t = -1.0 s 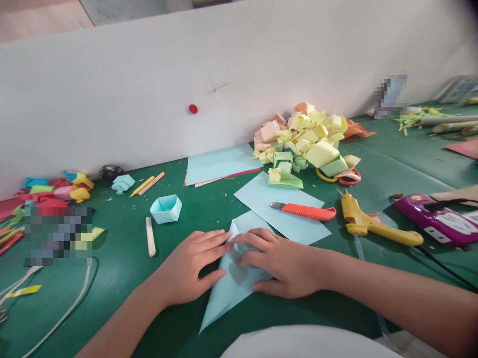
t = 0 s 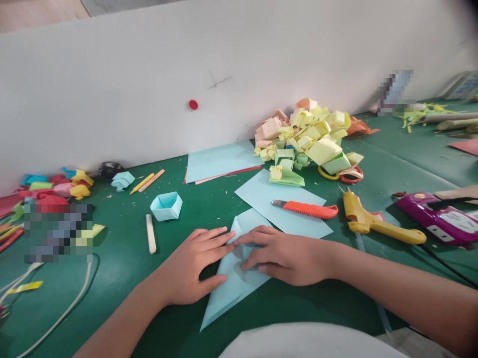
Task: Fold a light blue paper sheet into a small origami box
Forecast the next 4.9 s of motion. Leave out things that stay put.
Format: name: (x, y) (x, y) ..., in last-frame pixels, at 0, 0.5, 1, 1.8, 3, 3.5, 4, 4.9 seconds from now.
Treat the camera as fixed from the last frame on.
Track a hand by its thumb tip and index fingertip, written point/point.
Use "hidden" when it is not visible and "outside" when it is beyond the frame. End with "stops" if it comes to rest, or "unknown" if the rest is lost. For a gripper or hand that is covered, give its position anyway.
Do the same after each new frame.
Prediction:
light blue folded paper sheet: (239, 266) (239, 249) (239, 242) (238, 242) (236, 248) stops
left hand: (225, 276)/(240, 247) (222, 282)/(232, 231) (206, 259)/(219, 229) (203, 253)/(221, 240) (197, 258)/(213, 245) (192, 271)/(209, 249) (187, 272)/(207, 250) (181, 273)/(203, 257)
right hand: (264, 269)/(245, 274) (260, 275)/(238, 254) (261, 280)/(237, 251) (262, 283)/(237, 254) (265, 293)/(237, 262) stops

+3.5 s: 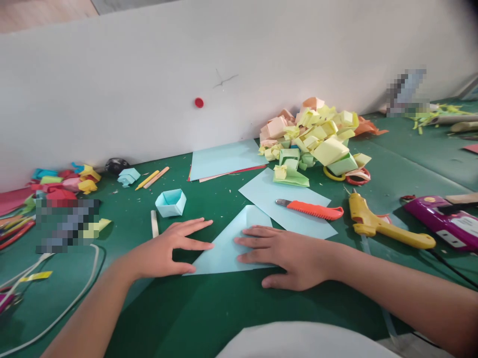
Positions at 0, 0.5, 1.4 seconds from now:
left hand: (194, 267)/(211, 246) (190, 267)/(209, 247) (184, 269)/(205, 254)

